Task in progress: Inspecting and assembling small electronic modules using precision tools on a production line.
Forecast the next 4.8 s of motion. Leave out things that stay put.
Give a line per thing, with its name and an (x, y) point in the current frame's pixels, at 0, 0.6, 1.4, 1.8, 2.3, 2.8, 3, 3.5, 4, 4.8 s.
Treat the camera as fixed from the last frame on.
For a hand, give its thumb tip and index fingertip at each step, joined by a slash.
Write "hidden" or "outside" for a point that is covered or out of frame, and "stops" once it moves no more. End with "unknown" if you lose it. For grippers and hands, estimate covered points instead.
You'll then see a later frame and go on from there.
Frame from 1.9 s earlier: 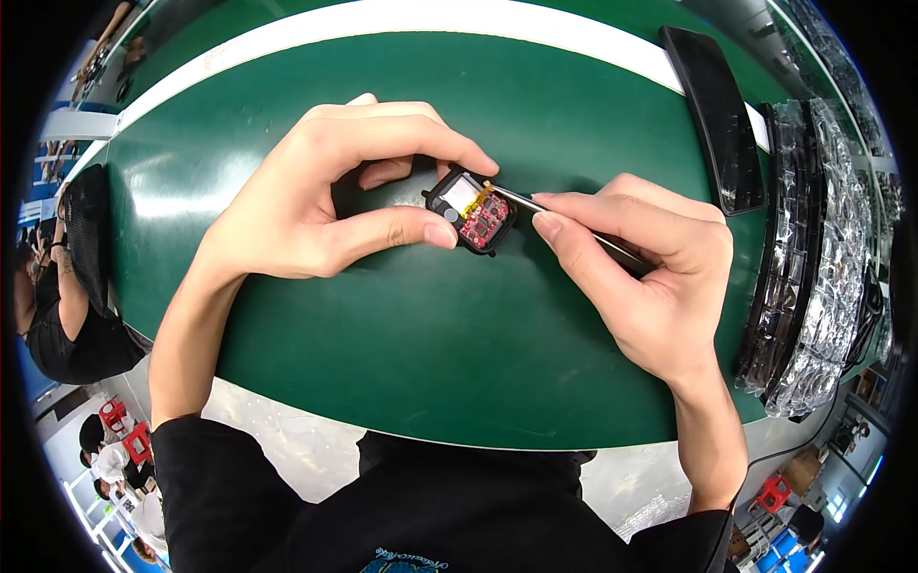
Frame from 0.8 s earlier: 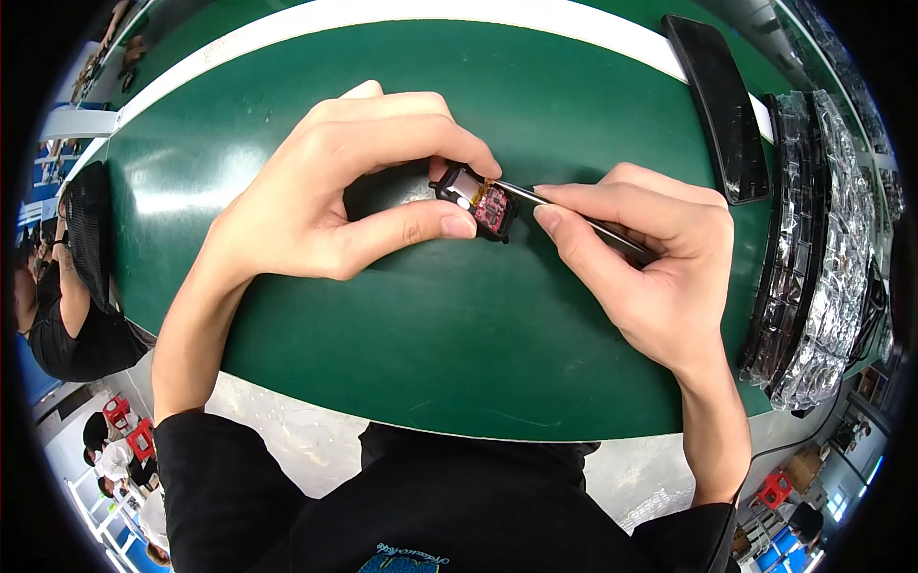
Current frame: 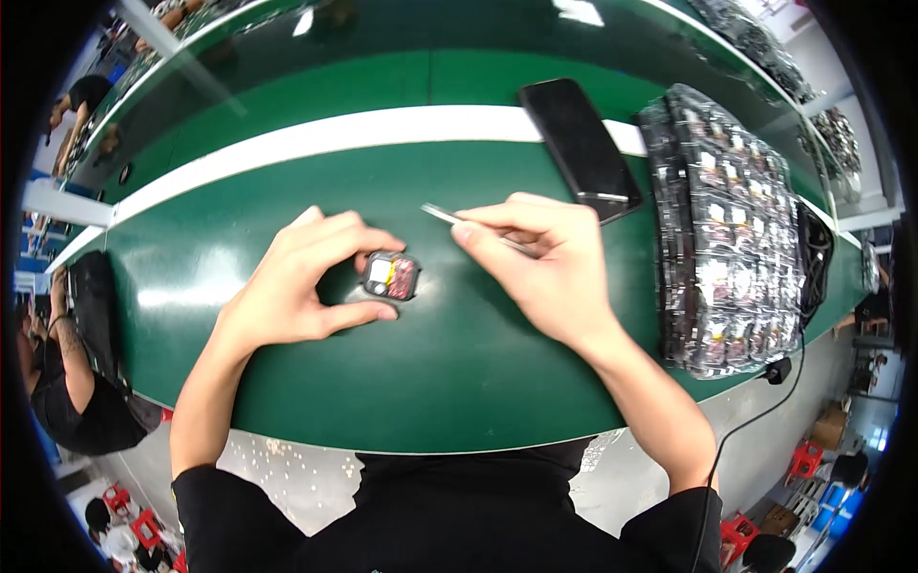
metal tweezers: (480, 231) (434, 215) hidden hidden (470, 223) (477, 212) (474, 211) (480, 192) (484, 189) (482, 208)
small black watch module with red circuit board: (390, 276) (580, 233) (770, 235) stops
small black watch module with red circuit board: hidden hidden hidden hidden (136, 161) (136, 161) (143, 157) (283, 134) (423, 226) (432, 243)
left hand: (384, 318)/(394, 251) (554, 281)/(584, 188) (653, 354)/(737, 266) (628, 351)/(718, 265) (382, 175)/(352, 175) (176, 146)/(151, 149) (166, 148)/(153, 142) (298, 143)/(287, 91) (410, 256)/(435, 175) (417, 277)/(425, 212)
right hand: (463, 231)/(459, 220) (445, 225)/(443, 206) (420, 209)/(422, 199) (471, 178)/(486, 162) (456, 227)/(454, 214) (462, 219)/(463, 210) (461, 217)/(459, 206) (468, 193)/(466, 186) (473, 186)/(468, 183) (487, 224)/(479, 209)

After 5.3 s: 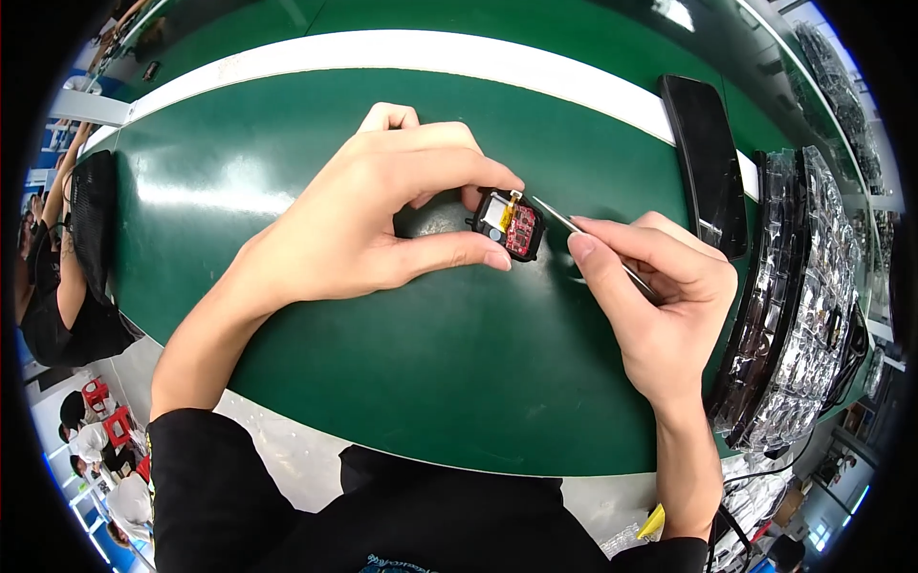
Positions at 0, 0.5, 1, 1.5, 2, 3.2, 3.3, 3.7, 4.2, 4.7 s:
metal tweezers: (592, 245) (579, 249) (583, 248) (573, 248) (572, 258) (568, 260) stops
small black watch module with red circuit board: (509, 225) (507, 224) (506, 221) (500, 223) (490, 233) (484, 238) stops
left hand: (480, 271)/(511, 195) (476, 269)/(506, 195) (474, 260)/(505, 185) (467, 265)/(503, 193) (443, 274)/(488, 201) (448, 275)/(484, 213) stops
right hand: (579, 246)/(579, 222) (565, 245)/(565, 228) (569, 249)/(567, 220) (561, 247)/(557, 217) (561, 259)/(554, 237) (553, 259)/(547, 237) stops

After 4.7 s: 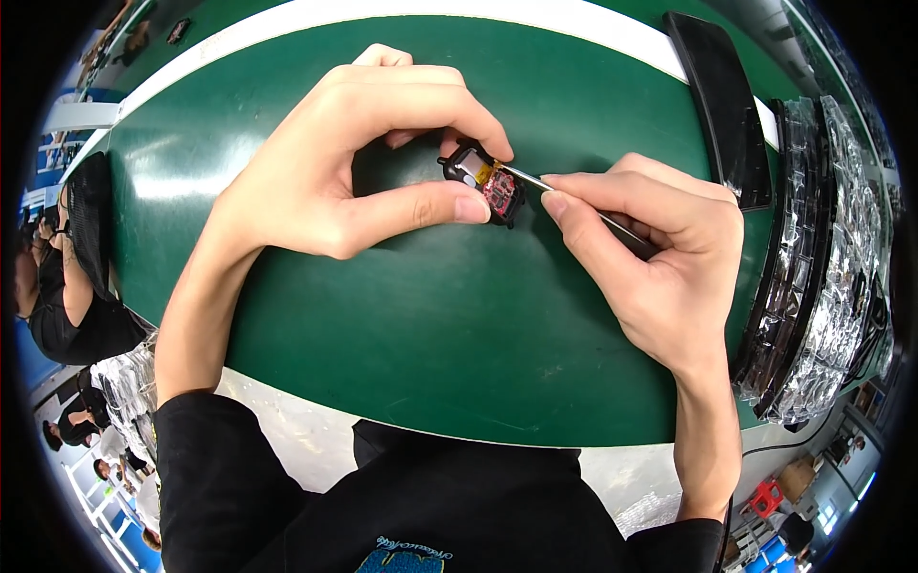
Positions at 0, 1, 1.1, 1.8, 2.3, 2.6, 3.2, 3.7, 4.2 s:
metal tweezers: (577, 205) (596, 174) (598, 170) hidden hidden hidden (564, 159) (580, 162) (610, 150)
small black watch module with red circuit board: (483, 182) (481, 187) (481, 182) (783, 209) (890, 243) (876, 229) (880, 241) (880, 241) hidden
small black watch module with red circuit board: (178, 30) (178, 30) (178, 30) (178, 30) (178, 30) (178, 30) (182, 5) outside (383, 200)
left hand: (446, 228)/(484, 158) (449, 233)/(498, 156) (453, 232)/(498, 152) (712, 252)/(743, 111) (868, 241)/(873, 207) (857, 208)/(869, 205) outside outside (435, 204)/(496, 116)
right hand: (563, 203)/(553, 182) (580, 174)/(576, 154) (581, 168)/(578, 146) (577, 155)/(568, 148) (535, 141)/(531, 149) (540, 136)/(547, 157) (549, 159)/(544, 142) (560, 163)/(556, 142) (591, 153)/(585, 133)

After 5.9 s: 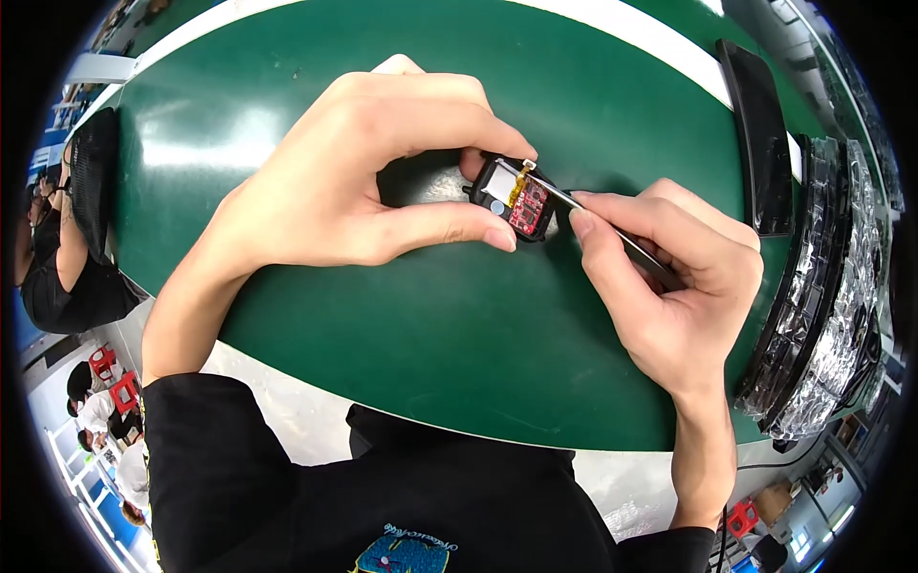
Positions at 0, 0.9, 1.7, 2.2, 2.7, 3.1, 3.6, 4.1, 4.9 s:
metal tweezers: (600, 225) (602, 226) (599, 233) (593, 236) (595, 239) (599, 239) (613, 214) (603, 189) hidden
small black watch module with red circuit board: (514, 198) (518, 194) (503, 204) (503, 211) (501, 213) (506, 211) (512, 201) (505, 204) hidden
left hand: (479, 251)/(519, 157) (480, 235)/(511, 149) (456, 255)/(502, 162) (467, 256)/(503, 177) (467, 254)/(504, 175) (472, 256)/(510, 173) (472, 247)/(517, 167) (465, 237)/(501, 165) unknown
right hand: (588, 218)/(584, 200) (592, 220)/(589, 185) (584, 231)/(578, 205) (578, 233)/(574, 208) (578, 233)/(573, 216) (585, 235)/(584, 219) (600, 216)/(600, 200) (587, 185)/(581, 167) (667, 209)/(623, 192)

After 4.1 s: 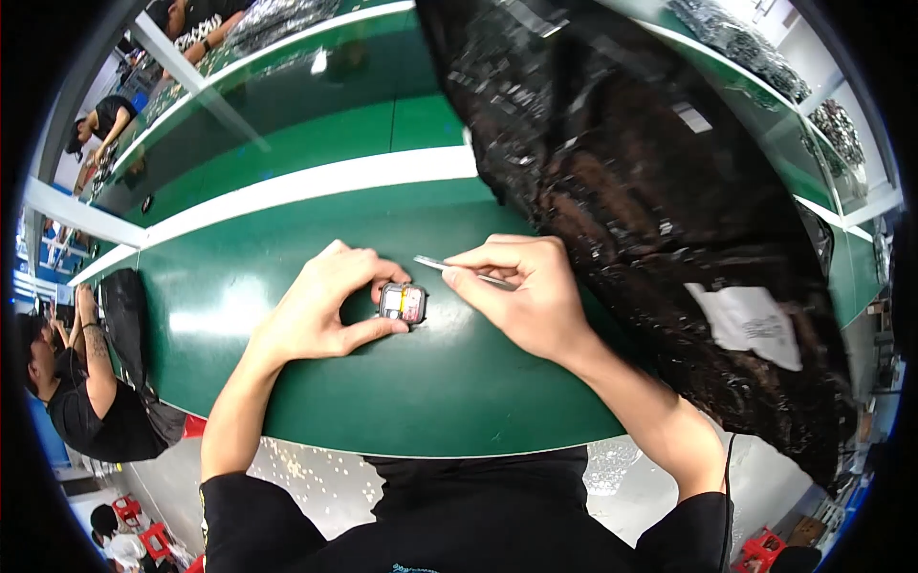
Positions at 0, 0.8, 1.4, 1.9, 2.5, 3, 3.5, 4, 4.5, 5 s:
metal tweezers: (465, 274) hidden hidden hidden hidden (421, 420) (472, 302) (483, 281) (500, 234) (487, 241)
small black watch module with red circuit board: (403, 304) (112, 45) (739, 148) (755, 163) (755, 163) (755, 163) (755, 163) (755, 163) (755, 163) hidden
small black watch module with red circuit board: (146, 203) (146, 203) (146, 203) (146, 203) (146, 203) (146, 203) (146, 203) (178, 182) (291, 214) (410, 292)
black plastic compartment tray: (653, 215) (653, 215) (653, 215) (653, 215) (653, 215) (393, 289) (424, 284) stops
right hand: (452, 276)/(447, 267) (497, 267)/(477, 270) (561, 283)/(535, 285) (560, 313)/(535, 319) (437, 378)/(430, 383) (426, 439)/(441, 439) (456, 309)/(450, 293) (463, 285)/(460, 270) (496, 243)/(484, 226) (490, 251)/(476, 237)

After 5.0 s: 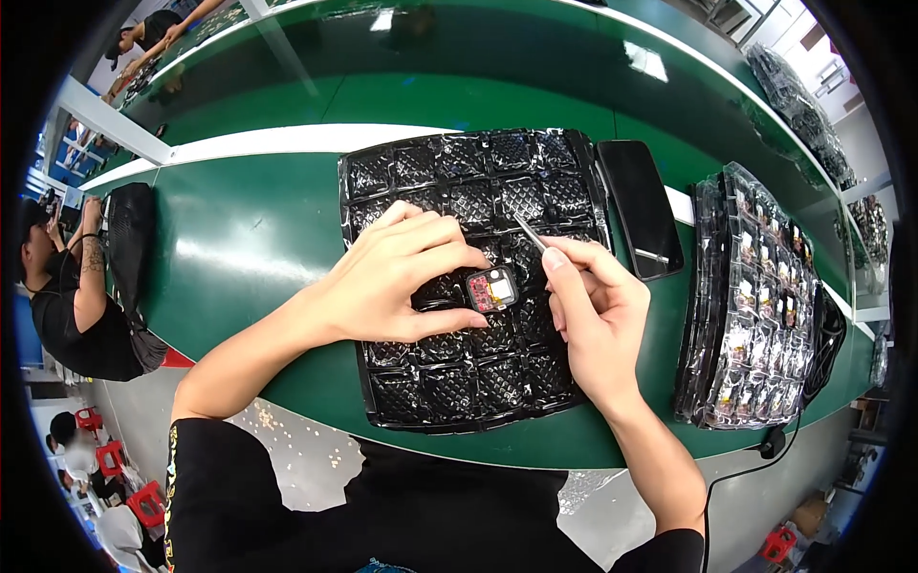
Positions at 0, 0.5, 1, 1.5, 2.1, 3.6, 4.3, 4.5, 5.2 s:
metal tweezers: (546, 249) (551, 246) (544, 251) (534, 285) (531, 304) (527, 305) (523, 313) stops
small black watch module with red circuit board: (491, 289) (493, 291) (477, 298) (471, 288) (465, 287) (449, 287) (448, 294) (447, 294) (455, 298)
left hand: (469, 327)/(478, 268) (471, 337)/(523, 295) (458, 343)/(503, 275) (454, 337)/(478, 269) (456, 335)/(476, 269) (437, 330)/(464, 267) (438, 335)/(463, 279) (439, 337)/(464, 280) (435, 342)/(459, 281)
right hand: (548, 260)/(536, 242) (558, 257)/(545, 242) (551, 263)/(542, 243) (528, 289)/(526, 276) (521, 304)/(514, 290) (517, 306)/(511, 288) (517, 315)/(507, 297) stops

